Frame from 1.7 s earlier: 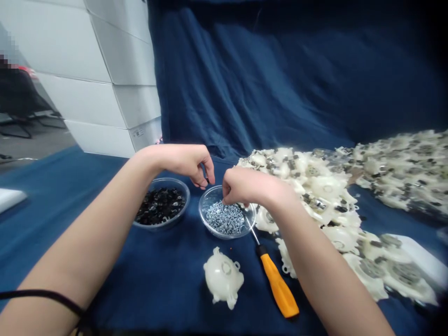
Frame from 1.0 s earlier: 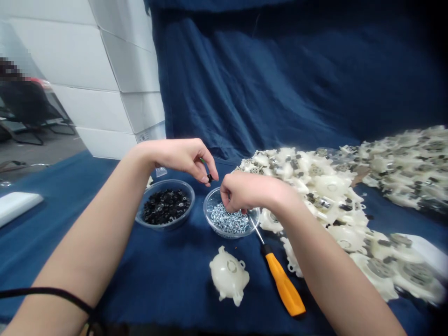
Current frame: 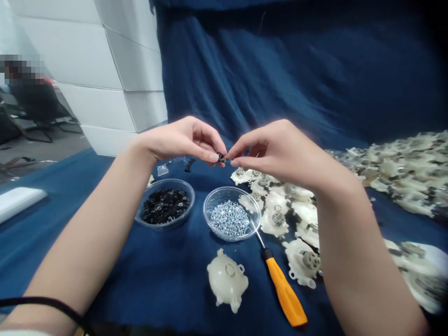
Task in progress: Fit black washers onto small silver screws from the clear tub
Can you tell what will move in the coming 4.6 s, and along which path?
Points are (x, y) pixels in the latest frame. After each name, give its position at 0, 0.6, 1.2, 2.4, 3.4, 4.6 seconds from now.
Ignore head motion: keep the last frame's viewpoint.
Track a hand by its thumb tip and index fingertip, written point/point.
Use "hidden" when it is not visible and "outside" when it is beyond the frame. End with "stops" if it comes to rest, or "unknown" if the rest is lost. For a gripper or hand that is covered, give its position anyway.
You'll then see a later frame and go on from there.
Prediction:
small black washer: (221, 158) (218, 156) (219, 156) (216, 150) stops
small silver screw: (226, 160) hidden hidden (221, 151) stops
left hand: (218, 162)/(225, 154) (215, 164)/(220, 154) (217, 164)/(220, 154) (217, 164)/(207, 149) (218, 166)/(209, 151) (219, 165)/(211, 150)
right hand: (234, 163)/(227, 162) (228, 163)/(224, 162) (224, 164)/(222, 162) (220, 156)/(224, 157) (221, 151)/(229, 166) (221, 155)/(225, 155)

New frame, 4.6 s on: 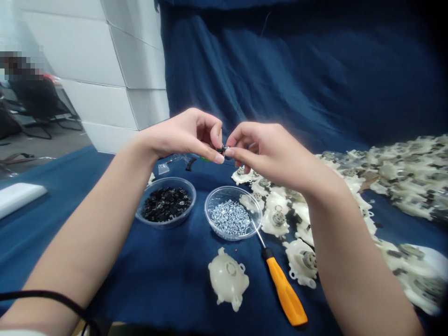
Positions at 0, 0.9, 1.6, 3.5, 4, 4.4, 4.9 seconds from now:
small black washer: (222, 149) (224, 149) (226, 147) hidden hidden hidden (240, 179)
left hand: (223, 164)/(215, 149) (225, 162)/(215, 149) (230, 162)/(222, 148) (231, 254)/(241, 252) (222, 253)/(232, 239) (235, 192)/(243, 186) (239, 178)/(235, 172)
right hand: (225, 154)/(228, 154) (227, 143)/(235, 163) (230, 139)/(242, 165) unknown

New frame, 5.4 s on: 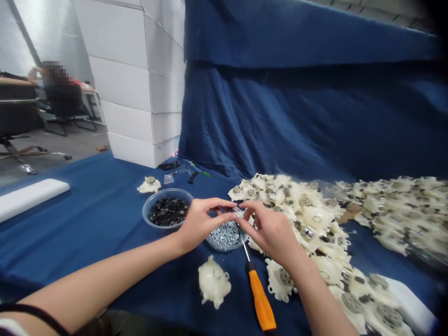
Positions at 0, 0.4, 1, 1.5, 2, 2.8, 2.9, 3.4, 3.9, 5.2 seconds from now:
left hand: (237, 217)/(237, 207) (241, 223)/(238, 209) (241, 221)/(241, 209) (237, 217)/(243, 210) (237, 215)/(243, 208) (236, 216)/(244, 210) (236, 216)/(244, 210) (237, 216)/(244, 210) (237, 217)/(247, 211) (237, 216)/(243, 208)

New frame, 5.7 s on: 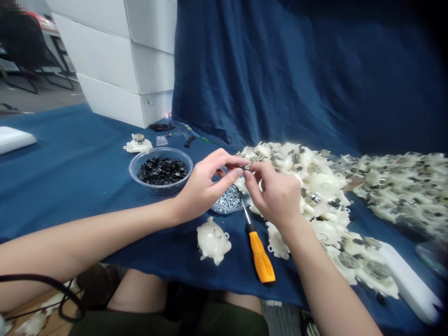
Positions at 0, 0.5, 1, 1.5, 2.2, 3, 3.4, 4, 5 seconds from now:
small black washer: (246, 168) (244, 170) (242, 170) (242, 171) (242, 168) (242, 172) stops
left hand: (242, 173)/(250, 165) (242, 172)/(244, 163) (242, 174)/(245, 166) (242, 177)/(247, 168) (239, 173)/(244, 165) (240, 175)/(246, 169) (237, 172)/(242, 167) (236, 170)/(238, 169) (238, 172)/(239, 169)
right hand: (246, 173)/(250, 173) (244, 176)/(247, 169) (244, 178)/(246, 175) (247, 176)/(244, 173) (243, 176)/(246, 168) (247, 176)/(243, 170) (246, 177)/(242, 175) (242, 182)/(239, 178) (242, 182)/(242, 184)

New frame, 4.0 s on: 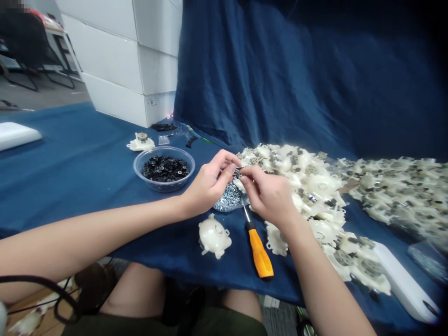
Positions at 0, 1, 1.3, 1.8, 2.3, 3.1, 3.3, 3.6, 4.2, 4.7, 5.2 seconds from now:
left hand: (238, 168)/(239, 167) (239, 169)/(240, 166) (240, 171)/(241, 167) (240, 173)/(241, 167) stops
right hand: (243, 179)/(240, 175) (242, 179)/(242, 182) (243, 178)/(245, 184) (243, 177)/(247, 188) (243, 178)/(249, 191) (244, 174)/(247, 186) (245, 174)/(247, 185) (246, 174)/(248, 185) (244, 174)/(247, 185) (242, 177)/(241, 180) (245, 176)/(241, 176)

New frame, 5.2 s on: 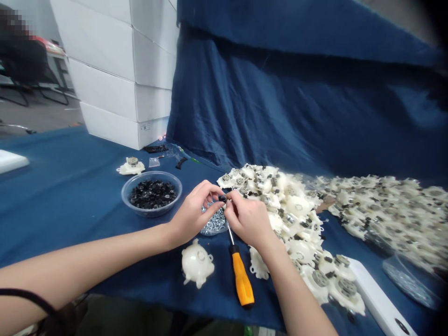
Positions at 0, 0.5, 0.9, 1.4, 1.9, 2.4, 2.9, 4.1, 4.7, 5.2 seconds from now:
small black washer: (223, 199) (223, 200) (222, 200) (224, 202) (222, 203) (224, 204) (225, 203) (218, 194) (213, 194) (214, 196)
left hand: (221, 203)/(222, 196) (221, 205)/(224, 200) (220, 205)/(223, 200) (220, 208)/(224, 199) (219, 208)/(223, 200) (222, 208)/(225, 202) (224, 207)/(225, 203) (217, 193)/(213, 193) (219, 197)/(212, 197) (220, 199)/(213, 199)
right hand: (228, 203)/(226, 202) (227, 205)/(227, 205) (228, 204)/(226, 206) (227, 206)/(224, 204) (228, 206)/(225, 206) (230, 205)/(227, 205) (231, 205)/(229, 208) (223, 205)/(229, 213) (234, 239)/(238, 239) (235, 244)/(238, 235)

